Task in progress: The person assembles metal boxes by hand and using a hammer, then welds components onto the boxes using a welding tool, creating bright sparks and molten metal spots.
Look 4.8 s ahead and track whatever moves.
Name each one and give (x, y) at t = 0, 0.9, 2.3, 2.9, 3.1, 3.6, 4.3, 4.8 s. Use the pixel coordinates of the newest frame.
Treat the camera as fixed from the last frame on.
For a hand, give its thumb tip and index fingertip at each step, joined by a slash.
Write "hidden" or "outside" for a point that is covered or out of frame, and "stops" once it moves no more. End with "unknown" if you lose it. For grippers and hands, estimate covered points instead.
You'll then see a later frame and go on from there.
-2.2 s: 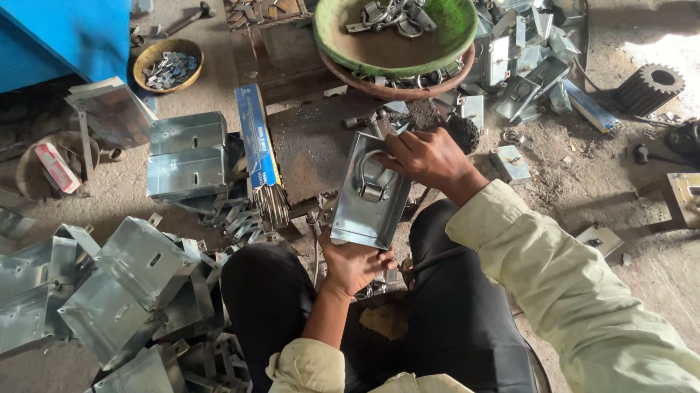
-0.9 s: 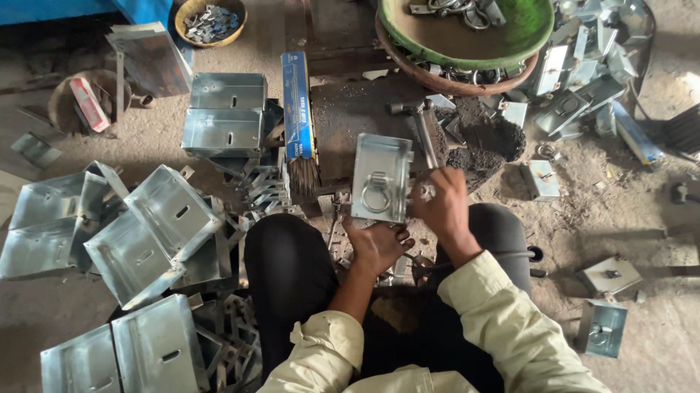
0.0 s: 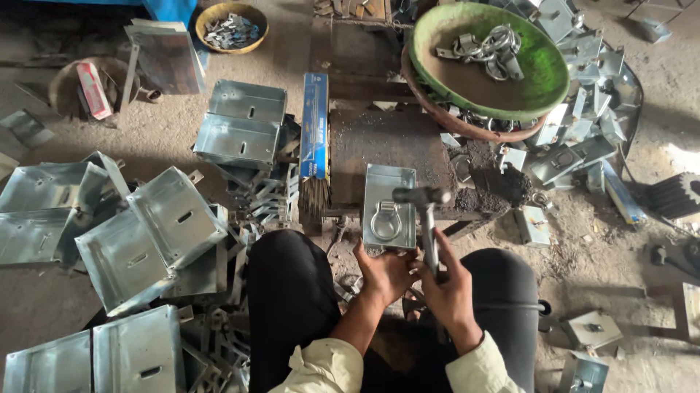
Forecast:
ball-peen hammer: (429, 231) (420, 230) (442, 195) stops
steel ring handle: (386, 222) (387, 222) (391, 215) (384, 205) (385, 203) (386, 202) (393, 218) (389, 225)
left hand: (358, 238)/(409, 241) (357, 240)/(413, 245) (378, 238)/(395, 219) (377, 190)/(369, 169) (377, 189)/(369, 170) (378, 183)/(374, 176) (394, 230)/(389, 231) (381, 254)/(389, 245)
right hand: (419, 265)/(437, 229) (420, 256)/(423, 221) (405, 252)/(407, 237) (407, 258)/(409, 250) stops

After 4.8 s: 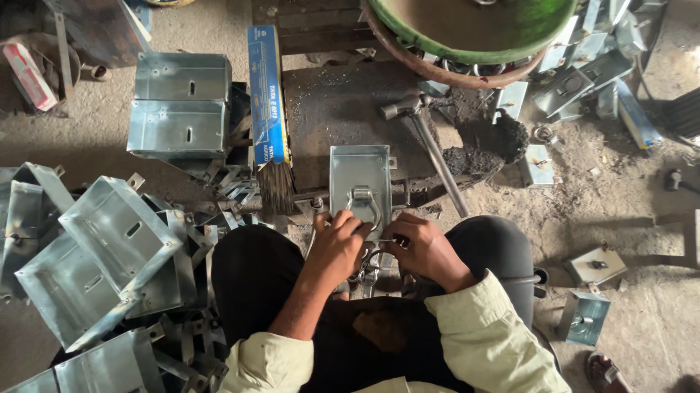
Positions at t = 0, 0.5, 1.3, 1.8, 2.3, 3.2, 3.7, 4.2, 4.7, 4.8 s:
galvanized metal box: (360, 190) (353, 153) (360, 158) stops
red and black welding electrode holder: hidden hidden (595, 230) (407, 197) (400, 196) (397, 193) (404, 188) (415, 187) (409, 182) (407, 181)
left hand: (357, 242)/(366, 230) (304, 144)/(311, 146) (304, 186)/(302, 174) (270, 182)/(270, 173) (268, 186)/(265, 174) (265, 181)/(265, 174) stops
right hand: (386, 248)/(384, 234) (603, 308)/(565, 320) (629, 237)/(596, 216) (378, 227)/(421, 191) (374, 226)/(415, 185) (375, 230)/(413, 184) (376, 223)/(418, 184) (393, 218)/(425, 175) (385, 217)/(420, 171) (385, 217)/(418, 172)

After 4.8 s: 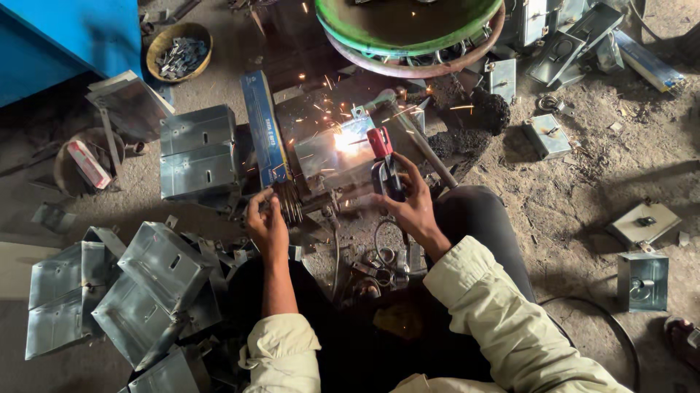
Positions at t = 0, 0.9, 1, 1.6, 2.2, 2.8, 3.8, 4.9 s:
red and black welding electrode holder: (385, 164) (267, 227) (255, 225) (253, 220) (264, 219) (265, 221) (276, 224) (276, 222)
left hand: (274, 197)/(270, 191) (261, 212)/(260, 208) (263, 213)/(261, 209) (254, 217)/(252, 209) stops
right hand: (375, 199)/(393, 154) (361, 226)/(339, 207) (359, 224)/(335, 206) (362, 217)/(341, 198) (361, 216)/(343, 196) (361, 216)/(340, 198) (370, 216)/(343, 202) (369, 216)/(345, 198)

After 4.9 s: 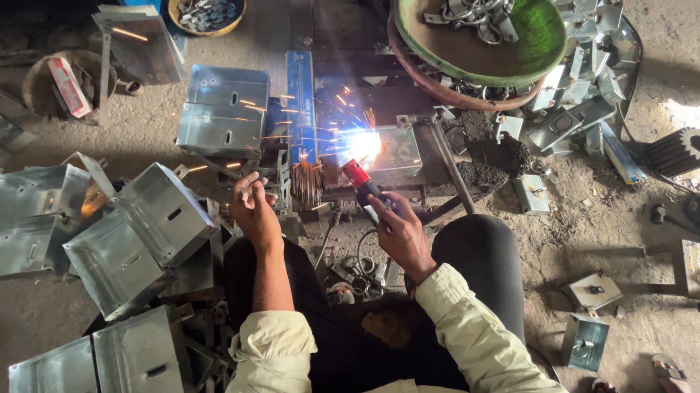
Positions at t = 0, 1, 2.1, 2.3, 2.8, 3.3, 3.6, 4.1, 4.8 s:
galvanized metal box: (377, 152) (377, 152) (379, 152) (373, 149) (384, 134) (478, 191) (643, 249) hidden hidden
red and black welding electrode holder: (365, 191) (576, 276) outside outside outside outside outside outside hidden
left hand: (258, 183)/(256, 176) (332, 198)/(308, 143) (334, 180)/(326, 122) (329, 173)/(320, 122) (346, 161)/(325, 109) (424, 211)/(427, 223) (577, 292)/(568, 292) (304, 257)/(324, 242) (182, 282)/(177, 276)
right hand: (382, 220)/(369, 195) (563, 278)/(548, 269) (563, 298)/(559, 285) (538, 289)/(536, 277) (498, 296)/(495, 285) (481, 286)/(497, 260) (576, 307)/(588, 300) (561, 353)/(559, 355) (497, 185)/(476, 168)

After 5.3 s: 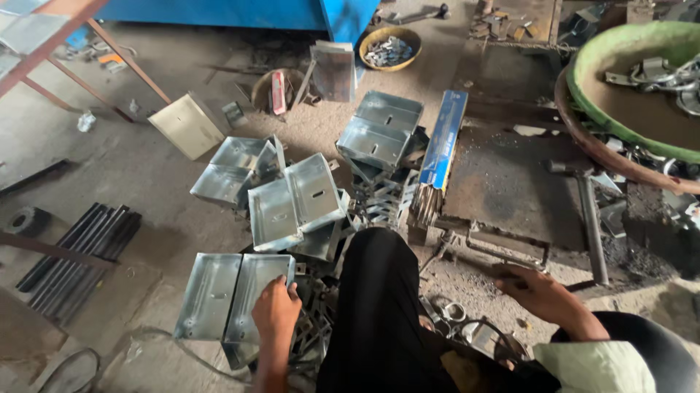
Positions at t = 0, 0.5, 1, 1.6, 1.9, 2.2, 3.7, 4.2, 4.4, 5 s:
ball-peen hammer: (591, 218) (591, 218) (591, 218) (591, 218) (591, 218) (591, 218) (591, 218) (591, 218) (591, 218) (578, 212)
galvanized metal box: (260, 297) (344, 258) (495, 209) (526, 227) (519, 231) (516, 239) (525, 225) (515, 230) (518, 230) (509, 241)
steel ring handle: hidden hidden hidden hidden hidden (653, 115) (512, 243) (507, 242) (510, 241) (507, 251)
left hand: (296, 283)/(283, 281) (295, 231)/(312, 227) (508, 223)/(529, 227) (485, 241)/(495, 245) (512, 289)/(516, 281) (524, 290)/(519, 290) (520, 229)/(510, 230) (506, 247)/(503, 241) (513, 266)/(511, 251) (505, 285)/(520, 268)
right hand: (500, 286)/(499, 274) (517, 292)/(518, 273) (600, 249)/(612, 231) (661, 193)/(679, 180) (650, 122)/(674, 97) (638, 132)/(654, 118) (510, 251)/(516, 234) (505, 252)/(509, 242) (507, 247)/(508, 231) (582, 256)/(588, 250)

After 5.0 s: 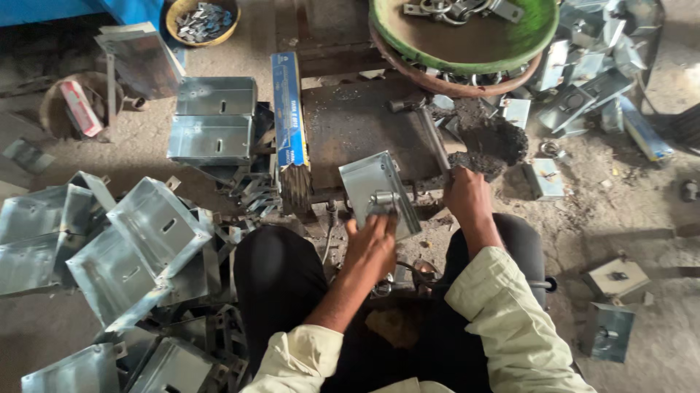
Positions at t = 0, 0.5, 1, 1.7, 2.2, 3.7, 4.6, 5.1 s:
ball-peen hammer: (435, 140) (442, 157) (468, 192) (470, 194) (455, 205) (436, 164) (440, 155) (436, 178)
galvanized metal box: (378, 196) (381, 180) (385, 176) (385, 178) (386, 178) (382, 168) (377, 168) (362, 131)
steel ring handle: (382, 205) (380, 193) (389, 181) (395, 185) (390, 184) (384, 179) (376, 177) hidden
left hand: (389, 238)/(396, 218) (383, 219)/(393, 207) (405, 217)/(401, 191) (396, 224)/(401, 197) (397, 207)/(403, 194) (397, 208)/(396, 192) (403, 202)/(387, 189) (360, 81)/(348, 98)
right hand: (448, 182)/(452, 174) (440, 211)/(443, 194) (453, 242)/(451, 227) (454, 240)/(454, 229) (446, 249)/(449, 232) (448, 231)/(453, 204) (437, 205)/(445, 184) (440, 219)/(447, 198)

